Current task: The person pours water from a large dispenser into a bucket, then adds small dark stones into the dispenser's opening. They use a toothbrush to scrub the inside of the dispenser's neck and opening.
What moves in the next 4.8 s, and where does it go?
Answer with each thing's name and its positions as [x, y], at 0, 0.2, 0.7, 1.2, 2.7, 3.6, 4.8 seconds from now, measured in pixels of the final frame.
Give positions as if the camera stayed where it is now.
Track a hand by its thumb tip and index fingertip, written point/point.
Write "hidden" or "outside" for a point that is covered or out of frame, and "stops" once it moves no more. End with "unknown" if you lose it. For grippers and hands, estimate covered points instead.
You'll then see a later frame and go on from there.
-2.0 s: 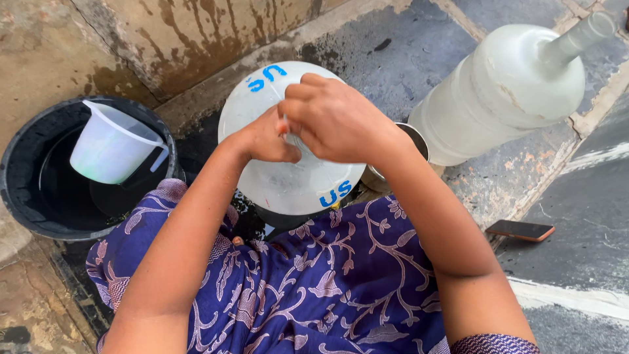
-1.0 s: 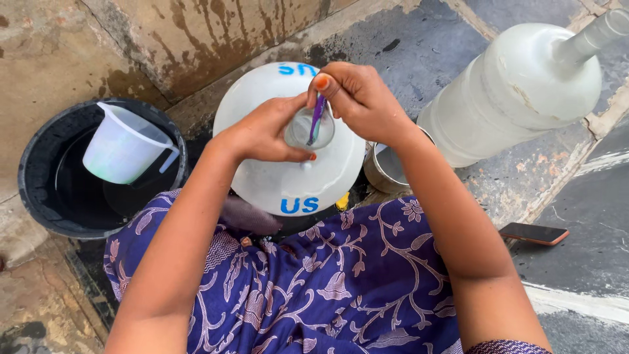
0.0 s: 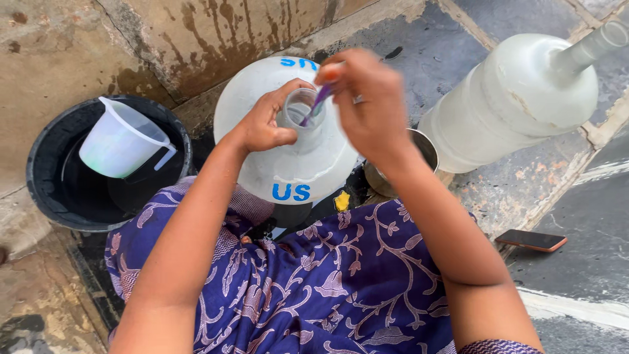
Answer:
large water jug with blue US lettering: [289, 132] [290, 133] [288, 134] [289, 135] [299, 141] [309, 141] [299, 132]
purple and teal toothbrush: [317, 104] [312, 113] [309, 115] [309, 120] hidden [328, 125] [338, 100]
left hand: [291, 136]/[312, 94] [292, 140]/[314, 93] [292, 141]/[316, 98] [291, 144]/[314, 98] [300, 163]/[316, 136] [323, 165]/[331, 117] [296, 143]/[328, 100]
right hand: [336, 72]/[330, 77] [318, 76]/[315, 86] [315, 78]/[311, 88] [312, 89]/[309, 95] [293, 122]/[299, 119] [325, 84]/[327, 108] [380, 57]/[363, 57]

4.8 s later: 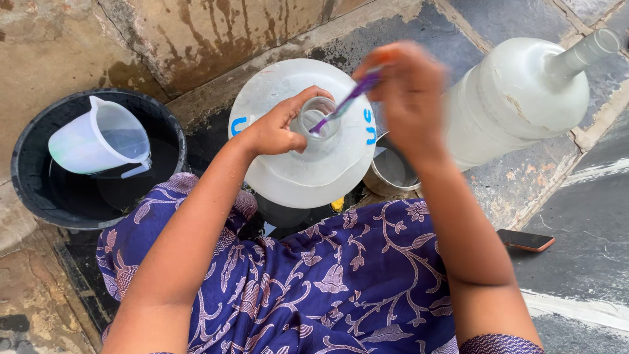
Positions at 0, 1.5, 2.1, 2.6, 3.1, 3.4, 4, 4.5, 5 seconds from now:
purple and teal toothbrush: [346, 102] [334, 120] [336, 127] [339, 124] [342, 121] [340, 114] [358, 108] [355, 106] [338, 117]
left hand: [299, 144]/[332, 102] [302, 147]/[334, 103] [303, 149]/[331, 110] [334, 151]/[327, 95] [311, 157]/[333, 105] [303, 150]/[331, 108] [298, 151]/[328, 114] [306, 152]/[331, 115] [310, 155]/[333, 113]
right hand: [389, 62]/[373, 61] [334, 80]/[334, 99] [327, 88]/[332, 108] [322, 92]/[329, 104] [359, 82]/[353, 101] [361, 64]/[350, 80] [401, 76]/[386, 77] [386, 64]/[373, 73] [346, 85]/[347, 93]

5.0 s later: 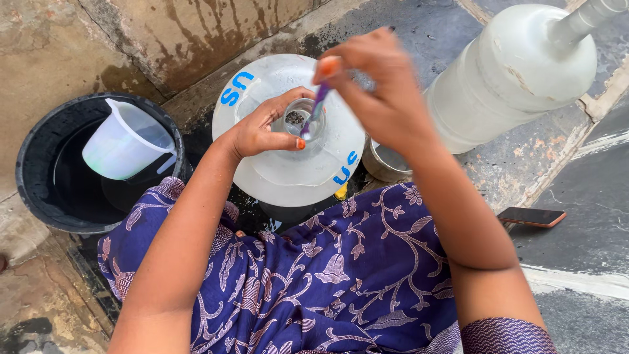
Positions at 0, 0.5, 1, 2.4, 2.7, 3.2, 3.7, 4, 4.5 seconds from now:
purple and teal toothbrush: [317, 107] [308, 115] [305, 120] hidden hidden hidden [322, 97] [325, 111] hidden
left hand: [299, 147]/[320, 103] [298, 150]/[319, 106] [296, 150]/[319, 106] [296, 159]/[322, 122] [319, 150]/[314, 107] [311, 162]/[321, 107] [312, 147]/[323, 98] [304, 157]/[330, 111] [331, 151]/[318, 103]
right hand: [322, 73]/[326, 81] [297, 81]/[304, 79] [292, 87]/[298, 90] [314, 145]/[325, 139] [294, 115]/[294, 105] [303, 94]/[305, 91] [353, 67]/[332, 81] [339, 77]/[329, 99] [313, 104]/[315, 100]

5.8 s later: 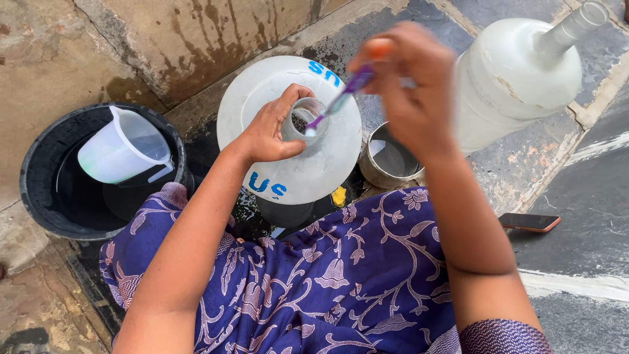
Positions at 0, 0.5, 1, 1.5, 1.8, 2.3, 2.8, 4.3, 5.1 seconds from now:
purple and teal toothbrush: [341, 98] [319, 108] [311, 114] [306, 120] [346, 115] [299, 118] [288, 96] [319, 99] [306, 121]
left hand: [300, 145]/[310, 99] [322, 145]/[306, 103] [322, 150]/[294, 88] [317, 153]/[300, 99] [318, 153]/[302, 94] [311, 124]/[314, 107] [301, 103]/[313, 93] [325, 143]/[303, 83] [301, 162]/[304, 90]
right hand: [373, 57]/[360, 68] [335, 74]/[328, 87] [311, 81]/[311, 93] [304, 86]/[305, 98] [372, 77]/[367, 97] [291, 100]/[289, 96] [386, 82]/[373, 71] [326, 60]/[321, 69] [312, 104]/[309, 104]

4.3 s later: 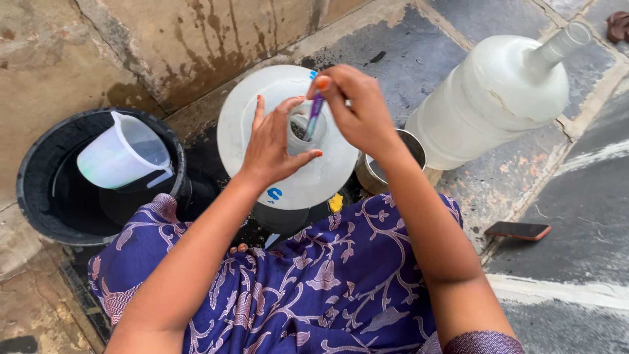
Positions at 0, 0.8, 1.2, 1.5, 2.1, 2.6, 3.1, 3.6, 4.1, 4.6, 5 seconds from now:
purple and teal toothbrush: [314, 114] [302, 133] [309, 126] [304, 129] [312, 126] [314, 130] [318, 129] [332, 137] [300, 138] [309, 124] [315, 114]
left hand: [320, 155]/[300, 98] [297, 173]/[300, 105] [299, 161]/[297, 104] [302, 159]/[297, 103] [303, 173]/[305, 109] [312, 160]/[305, 109] [309, 160]/[301, 108] [313, 167]/[307, 115] [294, 162]/[296, 112] [296, 166]/[307, 123] [299, 155]/[303, 104]
right hand: [321, 78]/[316, 87] [307, 118]/[305, 118] [307, 121]/[308, 117] [300, 110]/[309, 111] [312, 96]/[319, 106] [309, 104]/[316, 113] [320, 110]/[324, 114] [341, 117]/[345, 128] [300, 118]/[308, 122] [300, 127]/[301, 118] [332, 88]/[321, 100]

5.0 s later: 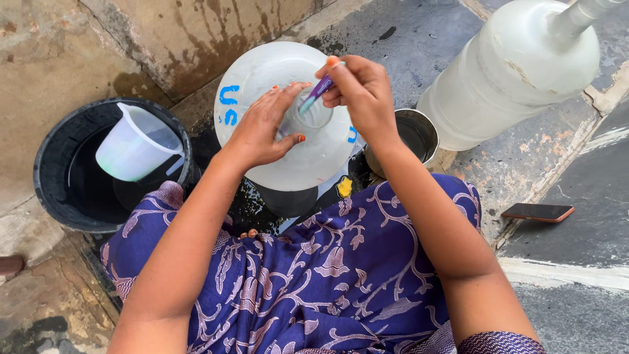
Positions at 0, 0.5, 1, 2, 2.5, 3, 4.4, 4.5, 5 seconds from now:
large water jug with blue US lettering: [288, 116] [283, 113] [294, 126] [289, 127] [300, 124] [278, 110] [267, 127] [272, 133] [293, 128]
purple and teal toothbrush: [316, 93] [324, 92] [320, 100] [312, 117] [308, 104] [304, 91] [289, 116] [291, 128] [301, 110]
left hand: [301, 138]/[303, 83] [313, 134]/[299, 78] [287, 159]/[306, 109] [291, 153]/[302, 103] [323, 155]/[311, 119] [298, 123]/[279, 76] [271, 153]/[282, 101] [270, 162]/[288, 115] [317, 164]/[311, 110]
right hand: [334, 63]/[323, 77] [353, 63]/[336, 81] [312, 116]/[313, 109] [317, 84]/[312, 105] [309, 131]/[307, 120] [330, 61]/[312, 75] [303, 87]/[294, 103] [296, 98]/[292, 114] [299, 140]/[293, 129]

